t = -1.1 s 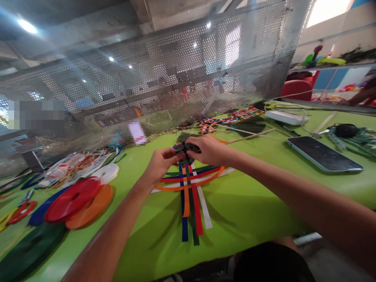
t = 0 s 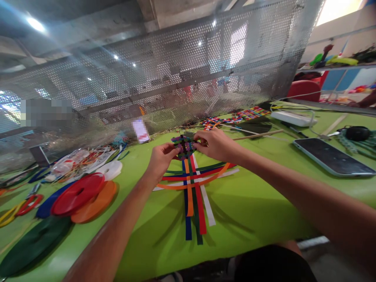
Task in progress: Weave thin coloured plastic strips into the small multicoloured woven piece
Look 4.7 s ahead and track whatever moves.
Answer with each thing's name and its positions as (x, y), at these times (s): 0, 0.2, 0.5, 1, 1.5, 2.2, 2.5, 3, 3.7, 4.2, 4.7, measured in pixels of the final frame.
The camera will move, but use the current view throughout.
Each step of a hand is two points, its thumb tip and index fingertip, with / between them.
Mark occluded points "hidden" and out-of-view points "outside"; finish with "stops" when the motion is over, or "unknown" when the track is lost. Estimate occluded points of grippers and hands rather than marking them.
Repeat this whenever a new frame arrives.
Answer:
small multicoloured woven piece: (184, 146) (185, 147) (185, 145) (186, 144) (186, 142) (179, 136) (189, 142) (210, 152) (202, 147) (180, 138) (179, 138)
left hand: (186, 148)/(180, 149) (186, 149)/(181, 150) (188, 150)/(182, 146) (186, 148)/(184, 145) (186, 148)/(183, 145) (172, 138)/(169, 136) (183, 146)/(184, 143) (200, 159)/(206, 157) (193, 153)/(197, 151) (173, 140)/(169, 139) (172, 140)/(170, 141)
right hand: (195, 144)/(195, 144) (196, 144)/(195, 145) (195, 143)/(198, 145) (202, 143)/(192, 132) (204, 144)/(192, 138) (196, 141)/(194, 139) (199, 146)/(197, 142) (202, 155)/(195, 151) (201, 147)/(195, 147) (193, 145)/(194, 148) (193, 143)/(193, 147)

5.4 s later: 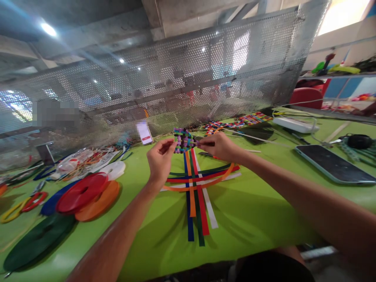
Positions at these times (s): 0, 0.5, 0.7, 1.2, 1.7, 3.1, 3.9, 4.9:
right hand: (199, 147)/(196, 149) (200, 146)/(197, 149) (201, 147)/(197, 149) (199, 146)/(196, 148) (199, 147)/(197, 149) (198, 147)/(199, 152) (197, 146)/(191, 142) (198, 146)/(192, 143)

